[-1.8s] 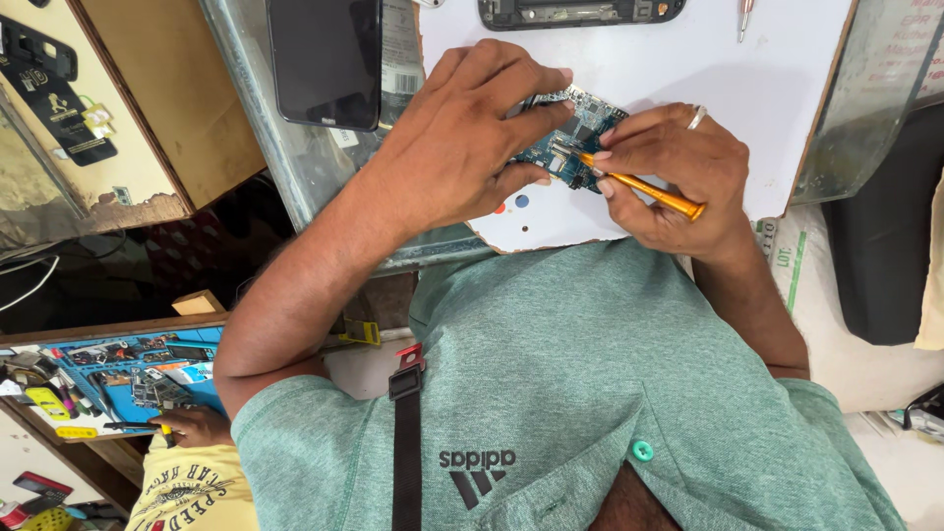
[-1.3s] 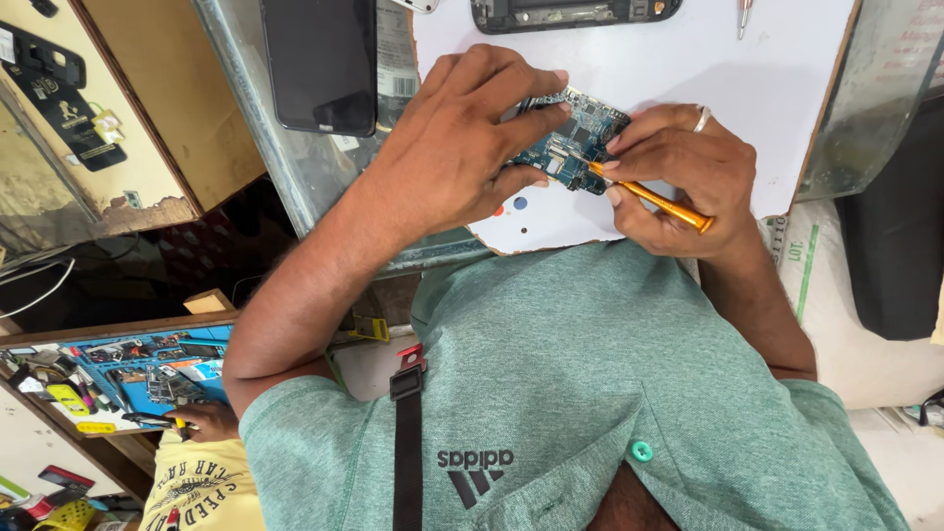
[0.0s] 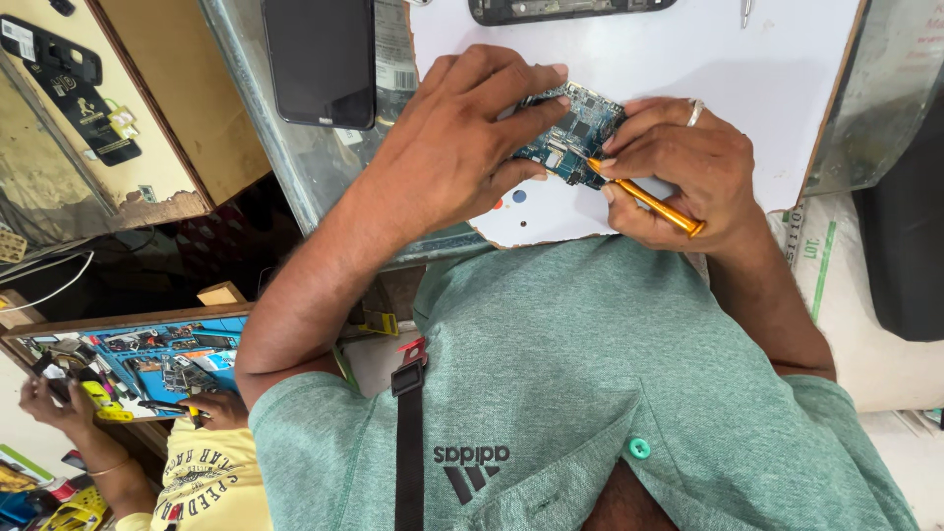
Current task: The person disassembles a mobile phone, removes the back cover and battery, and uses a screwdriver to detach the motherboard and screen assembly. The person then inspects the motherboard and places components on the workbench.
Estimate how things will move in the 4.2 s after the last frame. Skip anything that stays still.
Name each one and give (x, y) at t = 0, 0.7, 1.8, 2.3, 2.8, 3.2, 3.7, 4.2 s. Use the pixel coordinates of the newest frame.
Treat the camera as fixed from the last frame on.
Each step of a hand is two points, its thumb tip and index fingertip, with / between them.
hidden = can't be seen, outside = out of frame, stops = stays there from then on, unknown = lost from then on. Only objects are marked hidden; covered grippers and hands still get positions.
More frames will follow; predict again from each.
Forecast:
blue phone motherboard: (566, 130) (571, 115) (575, 108) (578, 106) (577, 110) stops
left hand: (532, 181)/(561, 109) (526, 148)/(554, 101) (552, 189)/(560, 74) stops

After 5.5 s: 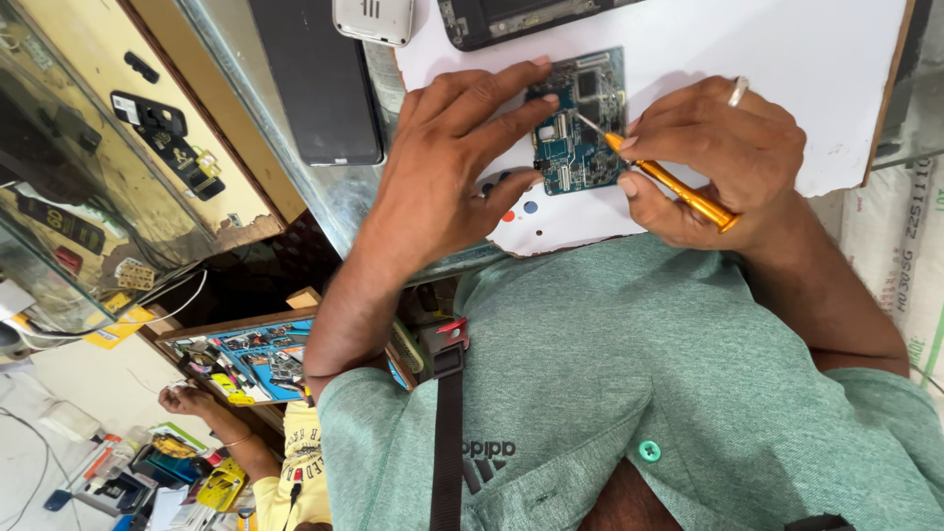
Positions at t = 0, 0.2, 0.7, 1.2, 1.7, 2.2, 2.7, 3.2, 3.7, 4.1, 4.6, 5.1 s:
blue phone motherboard: (578, 121) (578, 120) (555, 135) (528, 143) (535, 140) (544, 134) (545, 137) (546, 111) (555, 102) (561, 100) (562, 100) (555, 105)
orange precision screwdriver: (659, 174) (655, 160) (635, 180) (608, 179) (623, 168) (622, 170) (627, 167) (635, 158) (669, 203) (665, 208) (659, 207) (651, 210)
left hand: (536, 192)/(552, 102) (547, 219)/(556, 82) (514, 198)/(563, 80) (505, 193)/(541, 78) (515, 200)/(544, 76) (519, 193)/(550, 71) (520, 200)/(551, 66) (559, 233)/(514, 64) (538, 164)/(525, 87) (545, 167)/(546, 94) stops
right hand: (615, 168)/(629, 144) (616, 159)/(625, 132) (600, 179)/(599, 155) (577, 176)/(580, 155) (587, 163)/(592, 146) (585, 165)/(593, 146) (589, 159)/(593, 140) (599, 145)/(607, 115) (631, 190)/(643, 169) (627, 199)/(634, 176) (621, 205)/(630, 184) (611, 207)/(626, 188)

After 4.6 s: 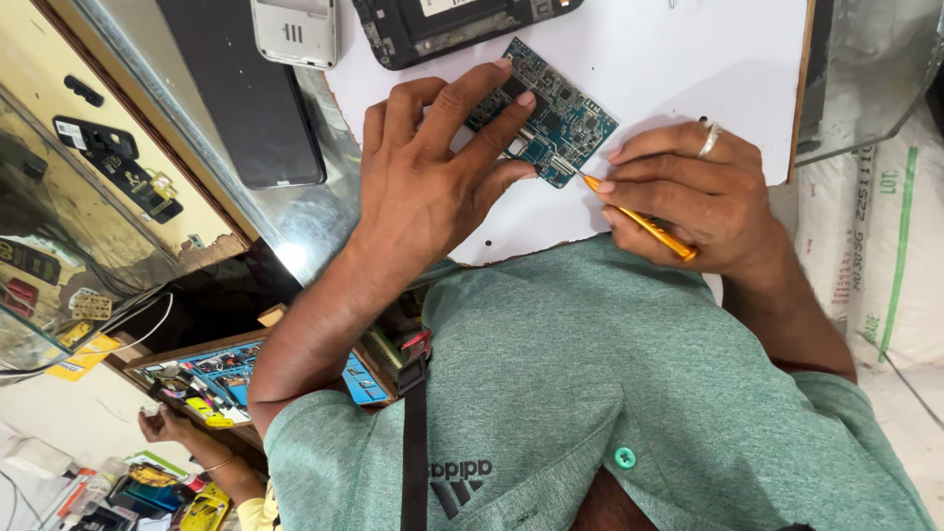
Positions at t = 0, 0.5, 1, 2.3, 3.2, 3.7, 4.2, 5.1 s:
blue phone motherboard: (538, 112) (532, 117) (544, 156) (544, 148) (520, 113) (528, 118) (532, 110) (537, 116)
orange precision screwdriver: (634, 215) (626, 219) (631, 245) (636, 228) (624, 204) (628, 206) (637, 205) (640, 216)
left hand: (524, 181)/(521, 109) (525, 183)/(521, 108) (536, 207)/(528, 139) (541, 210)/(553, 148) (517, 185)/(523, 123) (522, 187)/(532, 128) (528, 182)/(539, 120) (523, 188)/(539, 131)
right hand: (597, 214)/(606, 194) (588, 216)/(602, 198) (598, 235)/(602, 216) (616, 239)/(609, 209) (591, 206)/(599, 187) (597, 209)/(605, 187) (592, 200)/(607, 187) (607, 208)/(618, 192)

